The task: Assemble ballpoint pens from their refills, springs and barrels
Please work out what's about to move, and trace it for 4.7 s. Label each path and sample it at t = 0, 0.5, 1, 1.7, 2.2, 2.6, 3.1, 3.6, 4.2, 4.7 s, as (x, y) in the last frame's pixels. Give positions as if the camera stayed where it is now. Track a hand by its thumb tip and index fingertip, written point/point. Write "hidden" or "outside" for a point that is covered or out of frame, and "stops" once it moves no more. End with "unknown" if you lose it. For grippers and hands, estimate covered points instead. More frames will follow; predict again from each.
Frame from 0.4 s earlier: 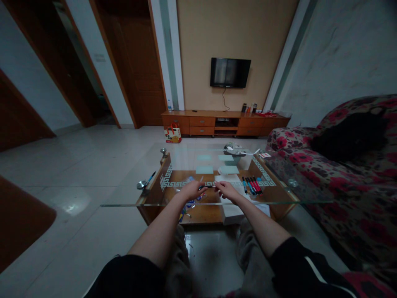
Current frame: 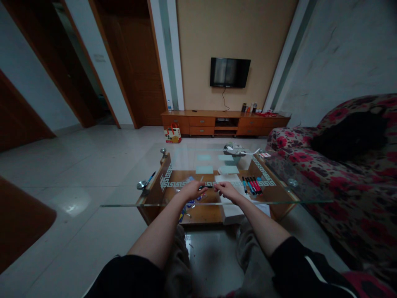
right hand: (214, 184)/(216, 191) (213, 186)/(214, 188) (214, 186)/(214, 187) (222, 189)/(218, 187) (221, 187)/(220, 184) (215, 186)/(213, 185) (213, 188)/(213, 188) stops

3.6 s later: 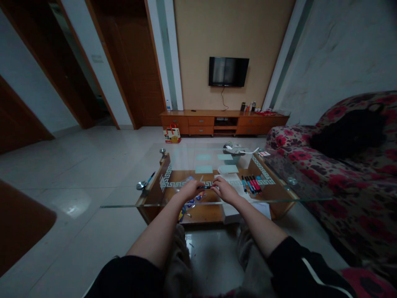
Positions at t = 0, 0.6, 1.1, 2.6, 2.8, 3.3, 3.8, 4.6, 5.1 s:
right hand: (212, 188)/(212, 188) (212, 188)/(212, 188) (210, 189)/(211, 190) (225, 186)/(221, 181) (224, 189)/(218, 183) (223, 191)/(217, 184) (218, 189)/(218, 173) (211, 187)/(211, 189) (211, 187)/(211, 189)

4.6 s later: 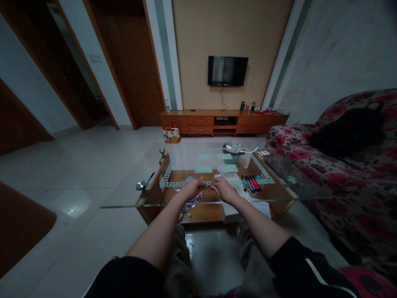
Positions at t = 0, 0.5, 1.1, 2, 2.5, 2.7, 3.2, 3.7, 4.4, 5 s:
blue pen barrel: (205, 186) (206, 186) (205, 186) (205, 185) (204, 185) (204, 184) (204, 183) (203, 182) (202, 181) (203, 177)
black pen tip section: hidden hidden hidden hidden (213, 182) (213, 182) (213, 181) (213, 178) (217, 177) (224, 171)
right hand: (211, 187)/(211, 189) (211, 187)/(211, 188) (212, 185)/(213, 187) (213, 186)/(213, 185) (216, 186)/(214, 183) (216, 185)/(214, 183) (216, 184)/(214, 182) (217, 178)/(217, 176) (220, 175)/(222, 174) (228, 171)/(228, 171)

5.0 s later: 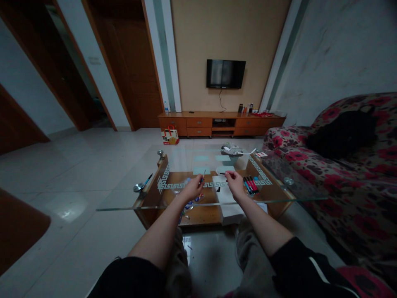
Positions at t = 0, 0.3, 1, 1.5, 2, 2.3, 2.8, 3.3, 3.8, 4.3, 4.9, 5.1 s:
black pen tip section: (223, 173) (225, 175) (227, 191) (223, 188) stops
right hand: (226, 173)/(226, 173) (227, 177)/(228, 176) (232, 191)/(230, 190) (228, 189)/(226, 188) (228, 184)/(226, 182) (224, 182)/(220, 179) (217, 186)/(215, 184) (220, 186)/(218, 184) (224, 185)/(225, 185) (224, 186)/(224, 186) (226, 181)/(224, 181) (223, 180)/(220, 178)

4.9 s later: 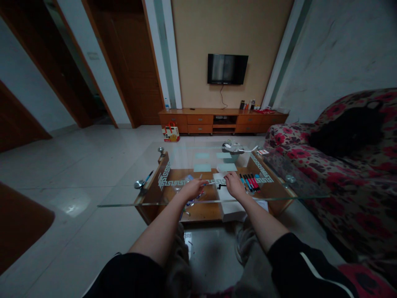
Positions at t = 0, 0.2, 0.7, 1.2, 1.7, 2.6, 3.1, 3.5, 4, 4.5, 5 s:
blue pen barrel: (204, 182) (205, 183) (205, 182) (205, 181) (201, 179) (203, 180) (203, 180) (204, 179) (210, 180) (209, 180) (199, 170)
thin pen refill: hidden hidden hidden hidden hidden hidden hidden hidden hidden (214, 185) (221, 175)
left hand: (204, 187)/(209, 183) (204, 186)/(210, 182) (205, 186)/(211, 181) (204, 185)/(211, 181) (200, 183)/(205, 178) (199, 185)/(206, 179) (197, 186)/(206, 180) (201, 182)/(208, 180) (210, 182)/(214, 182) (208, 182)/(213, 181) (202, 175)/(200, 169)
right hand: (226, 179)/(224, 179) (223, 177)/(220, 175) (218, 182)/(217, 181) (219, 183)/(217, 181) (228, 178)/(226, 177) (230, 183)/(229, 182) (230, 183)/(229, 182) (222, 175)/(221, 175) (217, 183)/(214, 182) (216, 186)/(214, 181) (227, 174)/(232, 173)

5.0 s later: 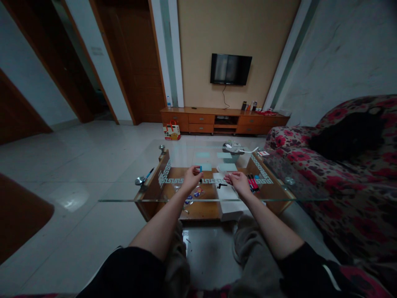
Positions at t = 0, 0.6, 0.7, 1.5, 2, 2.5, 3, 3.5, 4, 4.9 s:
blue pen barrel: (200, 169) (200, 171) (200, 172) (201, 184) (203, 186) stops
thin pen refill: (221, 174) (225, 179) (226, 180) (225, 184) hidden hidden hidden hidden hidden hidden
left hand: (202, 173)/(201, 168) (201, 176)/(201, 171) (201, 176)/(201, 172) (198, 186)/(202, 183) (200, 188)/(203, 186) (196, 183)/(198, 181) (188, 184)/(186, 176) (189, 185)/(186, 177) (190, 182)/(190, 176) (199, 188)/(201, 187)
right hand: (227, 174)/(233, 173) (231, 179)/(230, 181) (232, 180)/(231, 181) (229, 187)/(229, 186) (229, 187)/(229, 187) (232, 181)/(231, 183) (235, 184)/(232, 183) (234, 185)/(231, 184) (233, 185)/(231, 184) (231, 188)/(230, 188)

